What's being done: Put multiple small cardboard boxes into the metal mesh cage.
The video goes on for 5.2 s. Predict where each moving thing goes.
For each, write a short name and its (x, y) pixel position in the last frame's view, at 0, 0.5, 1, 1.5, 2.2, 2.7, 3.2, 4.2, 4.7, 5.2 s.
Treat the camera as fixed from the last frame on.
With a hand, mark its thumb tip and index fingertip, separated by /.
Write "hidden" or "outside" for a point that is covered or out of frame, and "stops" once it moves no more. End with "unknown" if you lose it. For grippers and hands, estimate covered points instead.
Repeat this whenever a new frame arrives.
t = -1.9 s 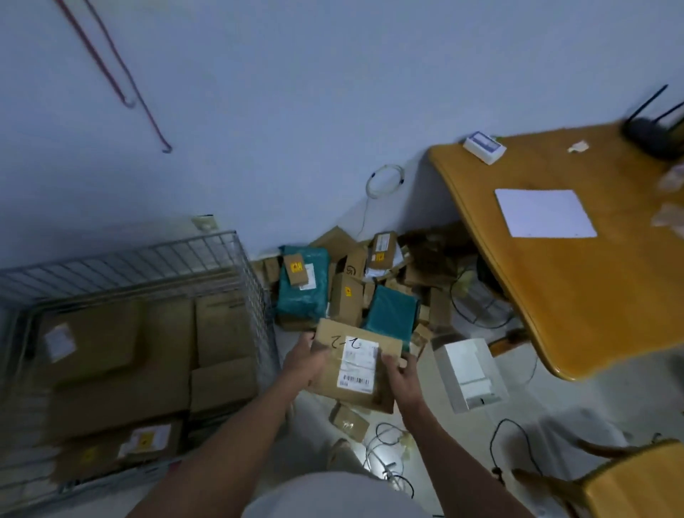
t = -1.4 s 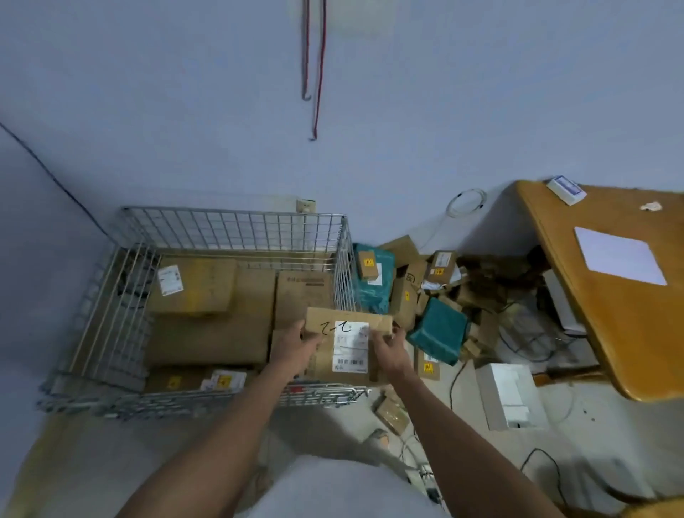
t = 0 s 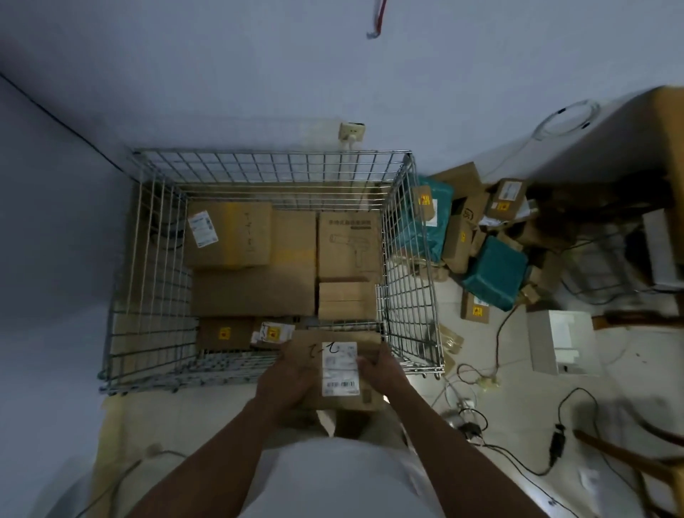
small cardboard box with white label marked 2-2: (337, 370) (323, 312) (332, 320) (335, 322) (337, 320) (337, 321) (335, 325) (334, 327) (330, 321) (318, 278)
left hand: (318, 362)/(303, 351) (313, 306)/(300, 309) (323, 324)/(316, 328) (323, 335)/(311, 317) (319, 350)/(317, 331) (321, 352)/(317, 343) (313, 342)/(307, 341) (319, 356)/(314, 346) (320, 342)/(313, 338) (303, 293)/(295, 285)
right hand: (356, 360)/(364, 354) (344, 310)/(352, 314) (350, 322)/(357, 327) (354, 325)/(364, 315) (352, 342)/(354, 329) (348, 332)/(355, 327) (353, 338)/(358, 320) (349, 347)/(356, 326) (343, 333)/(346, 329) (335, 286)/(346, 288)

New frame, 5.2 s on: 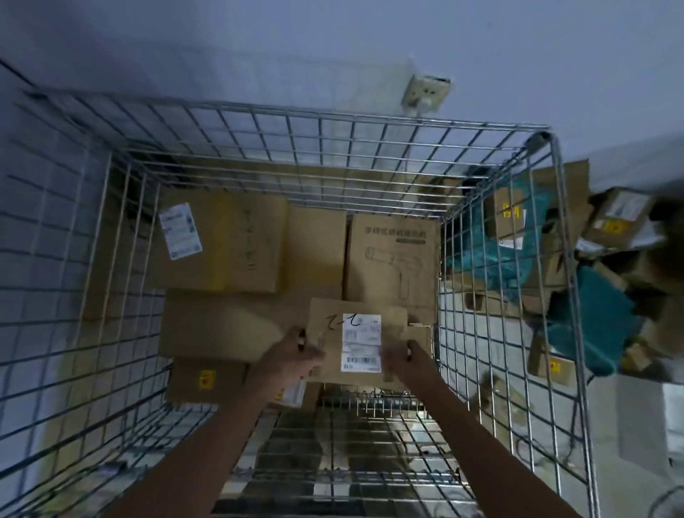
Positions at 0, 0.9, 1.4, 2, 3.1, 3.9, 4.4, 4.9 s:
small cardboard box with white label marked 2-2: (357, 342) (333, 233) (319, 258) (312, 234) stops
left hand: (328, 358)/(315, 340) (314, 295)/(318, 257) (302, 295)/(300, 270) (290, 281)/(290, 246) outside outside outside outside
right hand: (380, 349)/(394, 350) (367, 252)/(388, 250) (324, 286)/(335, 300) (314, 252)/(330, 251) outside outside outside outside

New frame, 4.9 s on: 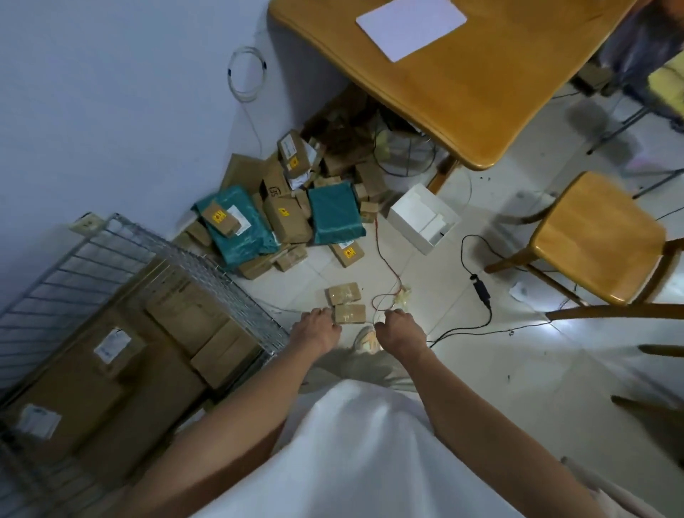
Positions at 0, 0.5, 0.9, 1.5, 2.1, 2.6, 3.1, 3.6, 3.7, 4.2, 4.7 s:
plain brown cardboard box: (371, 177) (371, 177) (371, 177) (371, 177) (371, 177) (367, 176) (363, 175) (268, 150) (253, 149) (202, 189) (168, 339)
left hand: (336, 322)/(327, 314) (336, 280)/(325, 274) (313, 238)/(307, 237) (294, 189)/(290, 191) (318, 200)/(312, 196) (314, 213)/(313, 211) (312, 205)/(308, 213) (249, 138)/(252, 151) (231, 141)/(237, 147) (183, 204)/(191, 214) (149, 374)/(160, 375)
right hand: (383, 322)/(388, 322) (393, 284)/(399, 285) (370, 238)/(376, 236) (333, 169)/(343, 174) (367, 182)/(377, 175) unknown

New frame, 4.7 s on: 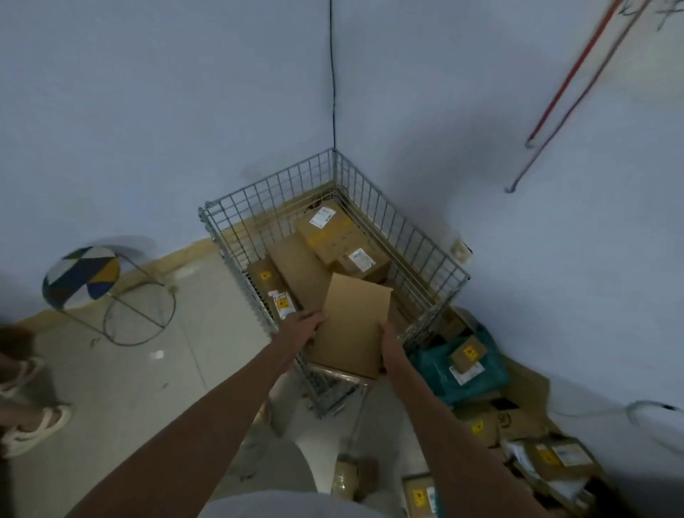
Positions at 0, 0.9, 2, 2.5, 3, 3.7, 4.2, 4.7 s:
plain brown cardboard box: (351, 326) (237, 267) (266, 207) (287, 228) (290, 240) stops
left hand: (326, 313)/(325, 316) (209, 260)/(216, 259) (241, 196)/(244, 194) (261, 222)/(268, 223) (278, 238)/(278, 243) (281, 222)/(278, 228) (248, 219)/(267, 226) (161, 268)/(187, 277)
right hand: (380, 322)/(375, 331) (247, 257)/(245, 271) (259, 203)/(262, 223) (276, 217)/(275, 229) (284, 233)/(278, 246) (291, 262)/(288, 272) (246, 246)/(245, 261) (135, 310)/(134, 323)

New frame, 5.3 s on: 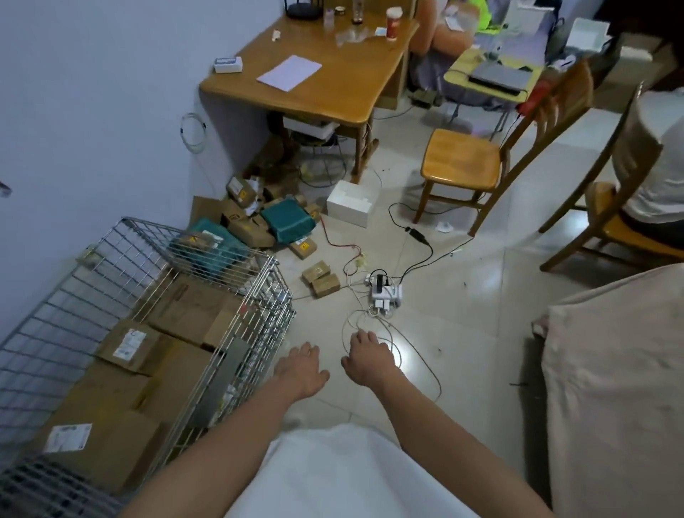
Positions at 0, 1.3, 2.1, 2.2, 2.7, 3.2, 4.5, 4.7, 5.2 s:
cardboard mailer box with yellow fragile sticker: hidden (250, 231) (250, 231) (250, 231) (250, 231) (250, 231) (231, 171) (217, 174) (222, 225)
left hand: (327, 366)/(312, 341) (304, 238)/(294, 228) (299, 201)/(288, 205) (293, 201)/(281, 206) (252, 192)/(248, 201) (255, 225)/(251, 233) (242, 178)/(248, 180) (234, 180)/(238, 185) (238, 234)/(241, 241)
right hand: (346, 354)/(358, 337) (354, 215)/(362, 222) (321, 172)/(320, 175) (318, 172)/(318, 174) (265, 173)/(268, 174) (265, 217)/(267, 220) (240, 146)/(240, 154) (230, 149)/(224, 152) (230, 194)/(227, 200)

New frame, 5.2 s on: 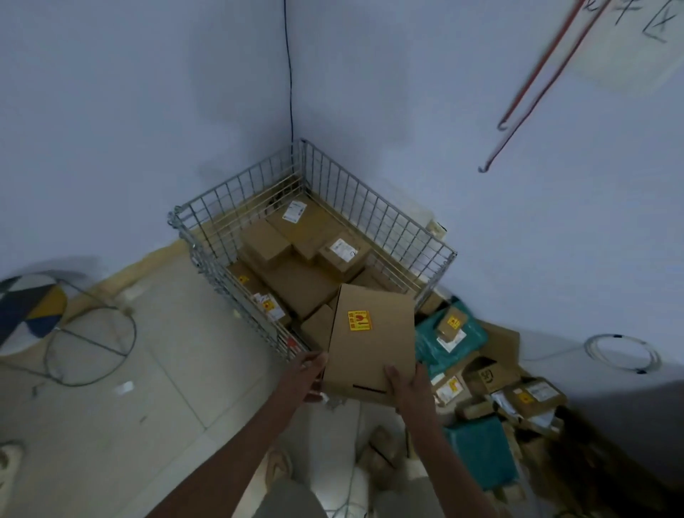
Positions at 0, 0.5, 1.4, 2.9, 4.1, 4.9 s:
cardboard mailer box with yellow fragile sticker: (371, 342) (328, 336) (303, 273) (296, 276) stops
left hand: (327, 355)/(327, 358) (274, 330)/(282, 341) (295, 268)/(293, 277) (268, 266)/(268, 263) (335, 444)/(359, 436) (386, 449)/(398, 437)
right hand: (388, 362)/(404, 359) (352, 357)/(357, 357) (327, 266)/(327, 267) (289, 284)/(290, 292) (334, 512)/outside (413, 504)/(410, 517)

